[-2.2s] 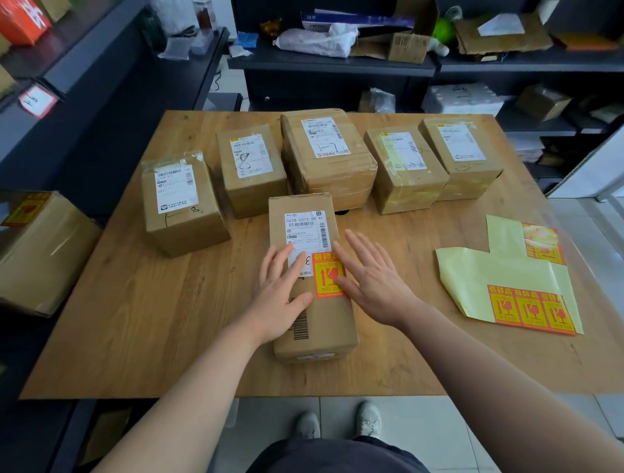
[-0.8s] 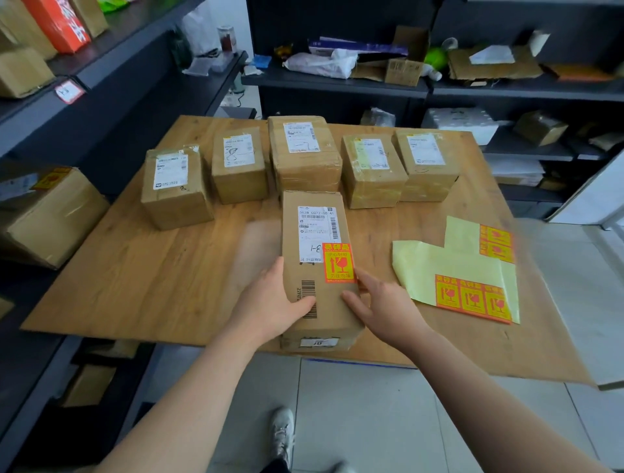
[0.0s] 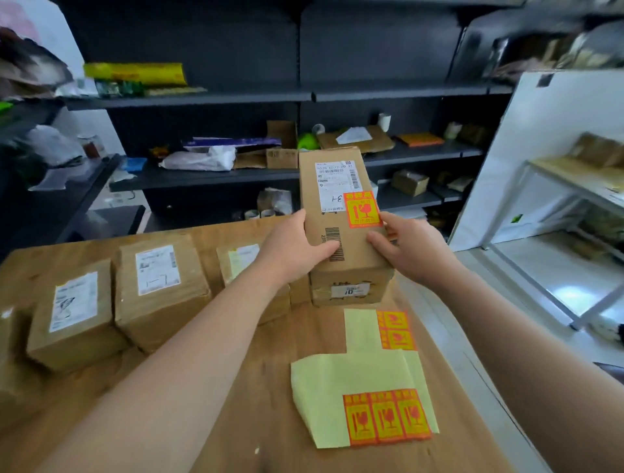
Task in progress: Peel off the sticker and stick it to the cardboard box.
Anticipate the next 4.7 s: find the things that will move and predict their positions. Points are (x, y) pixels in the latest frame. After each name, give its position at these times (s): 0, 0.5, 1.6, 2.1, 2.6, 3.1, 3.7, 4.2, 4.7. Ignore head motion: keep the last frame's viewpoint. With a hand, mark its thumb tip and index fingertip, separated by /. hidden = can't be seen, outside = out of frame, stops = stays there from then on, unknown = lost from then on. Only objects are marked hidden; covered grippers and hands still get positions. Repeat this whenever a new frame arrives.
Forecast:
long cardboard box with barcode: (343, 222) (358, 207) (341, 221) stops
cardboard box marked S-1: (309, 259) (309, 259) (307, 255) (306, 257) (299, 246) (303, 255) (252, 402) (226, 425) (220, 424)
left hand: (340, 241)/(324, 214) (361, 212)/(348, 201) (326, 253)/(299, 228) (308, 277)/(285, 254) (297, 267)/(273, 239) (295, 290)/(267, 244) outside/(214, 420) outside/(178, 438) (325, 429)/(309, 395)
right hand: (368, 230)/(370, 217) (377, 201)/(376, 197) (347, 233)/(347, 221) (328, 272)/(331, 259) (321, 258)/(322, 243) (330, 277)/(334, 245) (290, 447)/(291, 402) outside/(264, 426) (364, 425)/(366, 396)

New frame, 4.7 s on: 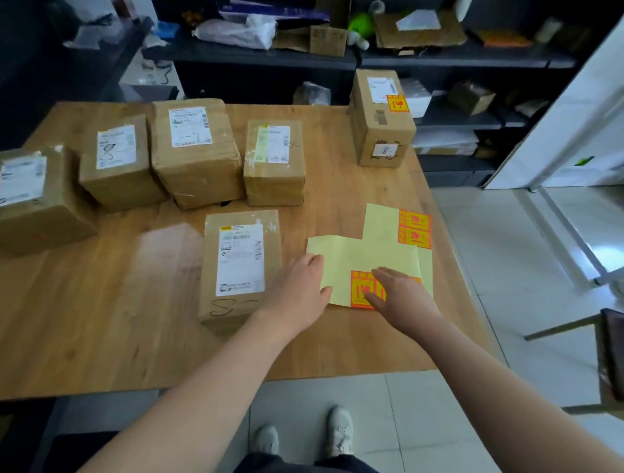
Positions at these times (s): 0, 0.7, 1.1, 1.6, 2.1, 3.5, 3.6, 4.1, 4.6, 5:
large yellow sticker backing sheet: (363, 268) (378, 267) (378, 270) (377, 269) (376, 268) (377, 266) (381, 266) (378, 269) (373, 270) (372, 271)
red and yellow fragile sticker: (362, 289) (362, 289) (368, 292) (368, 290) (368, 290) (380, 292) (380, 291) (383, 290) (367, 290) (349, 280)
left hand: (331, 280)/(321, 255) (352, 293)/(347, 294) (360, 308)/(350, 297) (363, 303)/(352, 292) (363, 304)/(353, 293) (339, 297)/(324, 272) (337, 298)/(328, 250) (371, 284)/(360, 297) (371, 288)/(360, 300) (343, 274)/(351, 279)
right hand: (366, 290)/(372, 271) (378, 301)/(374, 286) (368, 308)/(369, 306) (365, 305)/(367, 306) (365, 304)/(369, 306) (396, 299)/(397, 303) (393, 298)/(396, 302) (385, 302)/(389, 307) (392, 308)/(376, 302) (396, 306)/(378, 302)

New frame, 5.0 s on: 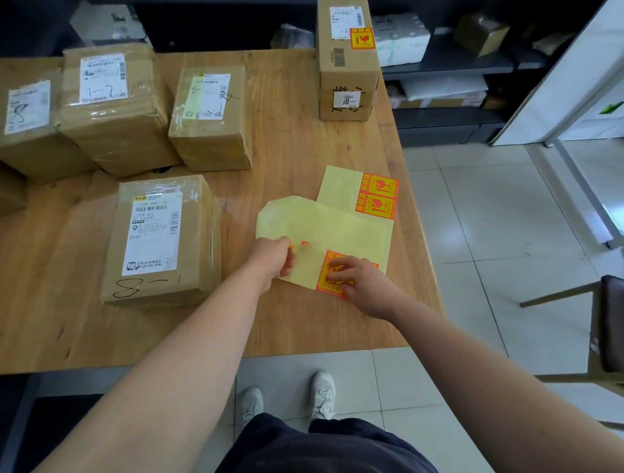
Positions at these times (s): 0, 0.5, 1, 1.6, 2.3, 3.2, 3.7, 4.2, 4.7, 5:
large yellow sticker backing sheet: (324, 242) (312, 249) stops
red and yellow fragile sticker: (297, 252) (277, 227) (191, 243) (166, 258) (172, 260) (173, 261) (171, 263) (159, 275) (165, 264) (171, 262)
left hand: (286, 246)/(293, 251) (259, 231)/(269, 240) (176, 249)/(179, 256) (159, 259)/(155, 266) (166, 260)/(163, 274) (167, 261)/(148, 256) (158, 253)/(166, 235) (145, 259)/(126, 224) (139, 261)/(114, 221) (133, 265)/(116, 235)
right hand: (343, 280)/(325, 276) (299, 221)/(295, 235) (212, 238)/(213, 253) (184, 251)/(183, 263) (189, 251)/(185, 263) (188, 259)/(194, 261) (176, 263)/(181, 239) (164, 274)/(158, 238) (170, 265)/(179, 221) (170, 272)/(193, 227)

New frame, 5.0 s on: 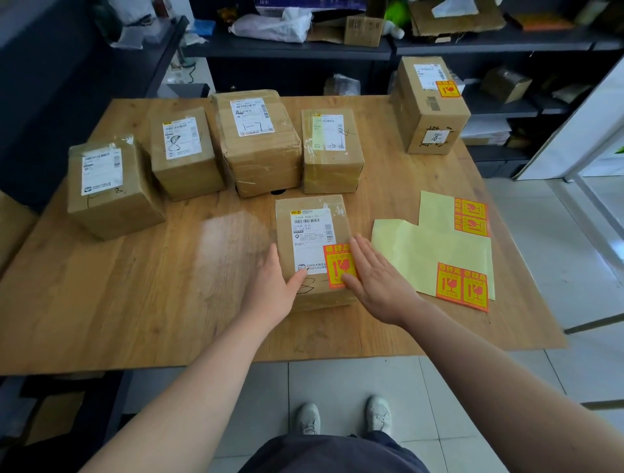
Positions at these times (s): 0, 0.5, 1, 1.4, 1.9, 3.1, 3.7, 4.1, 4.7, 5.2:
cardboard box marked S-1: (316, 251) (338, 224) (392, 75) (391, 27) (367, 72) (362, 97) stops
small cardboard box with yellow-green tape: (331, 149) (331, 149) (331, 149) (331, 149) (331, 149) (333, 140) (344, 168) (329, 212) (326, 238) (319, 238)
red and yellow fragile sticker: (339, 264) (369, 231) (424, 74) (414, 27) (382, 73) (379, 91) stops
left hand: (304, 267)/(281, 242) (321, 236)/(311, 216) (380, 81)/(368, 68) (381, 33)/(369, 27) (359, 78)/(349, 72) (333, 146)/(304, 127) (345, 184)/(326, 153) (330, 234)/(302, 194) (330, 244)/(309, 222) (433, 266)/(410, 234)
right hand: (341, 272)/(351, 236) (372, 235)/(379, 202) (431, 71)/(437, 46) (415, 24)/(416, 18) (382, 74)/(383, 65) (355, 139)/(358, 129) (363, 175)/(371, 171) (348, 225)/(360, 220) (382, 247)/(382, 230) (467, 280)/(470, 259)

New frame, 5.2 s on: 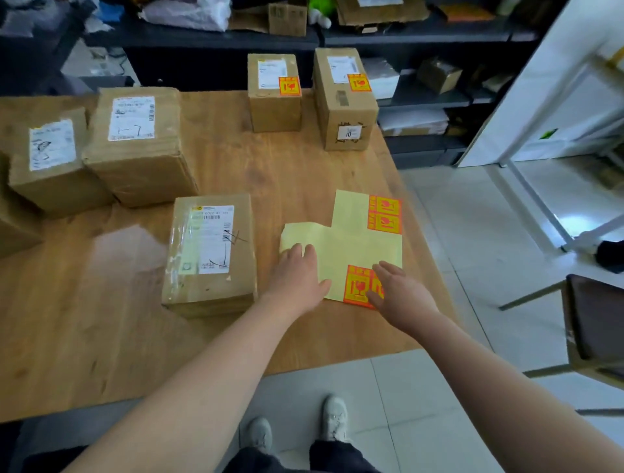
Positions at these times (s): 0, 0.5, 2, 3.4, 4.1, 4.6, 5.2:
large yellow sticker backing sheet: (339, 259) (340, 258) (349, 263) (335, 261) (327, 261) stops
red and yellow fragile sticker: (358, 286) (358, 286) (359, 281) (372, 273) (373, 261) (352, 263) (277, 262)
left hand: (330, 275)/(310, 240) (350, 287)/(319, 250) (349, 298)/(347, 296) (336, 294)/(335, 272) (363, 252)/(364, 269) (340, 260)/(343, 264) (266, 266)/(268, 263)
right hand: (366, 285)/(373, 262) (375, 297)/(371, 267) (360, 306)/(360, 305) (386, 271)/(386, 277) (383, 267)/(385, 268) (369, 255)/(369, 253) (293, 257)/(293, 265)

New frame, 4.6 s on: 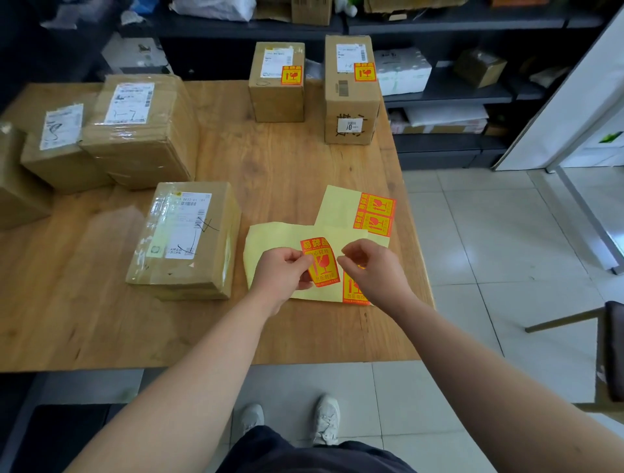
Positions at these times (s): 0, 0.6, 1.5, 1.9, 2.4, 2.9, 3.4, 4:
red and yellow fragile sticker: (320, 261) (237, 252) (195, 255) (196, 256) (198, 256) (198, 257) (200, 258) (182, 260)
left hand: (310, 257)/(312, 262) (225, 256)/(226, 253) (185, 260)/(175, 235) (187, 261)/(177, 235) (189, 262)/(177, 235) (188, 263)/(177, 242) (183, 262)/(193, 235) (171, 264)/(170, 226)
right hand: (340, 255)/(342, 253) (252, 250)/(253, 258) (208, 251)/(209, 258) (211, 250)/(210, 259) (212, 252)/(215, 260) (209, 256)/(217, 256) (207, 259)/(215, 235) (177, 271)/(193, 235)

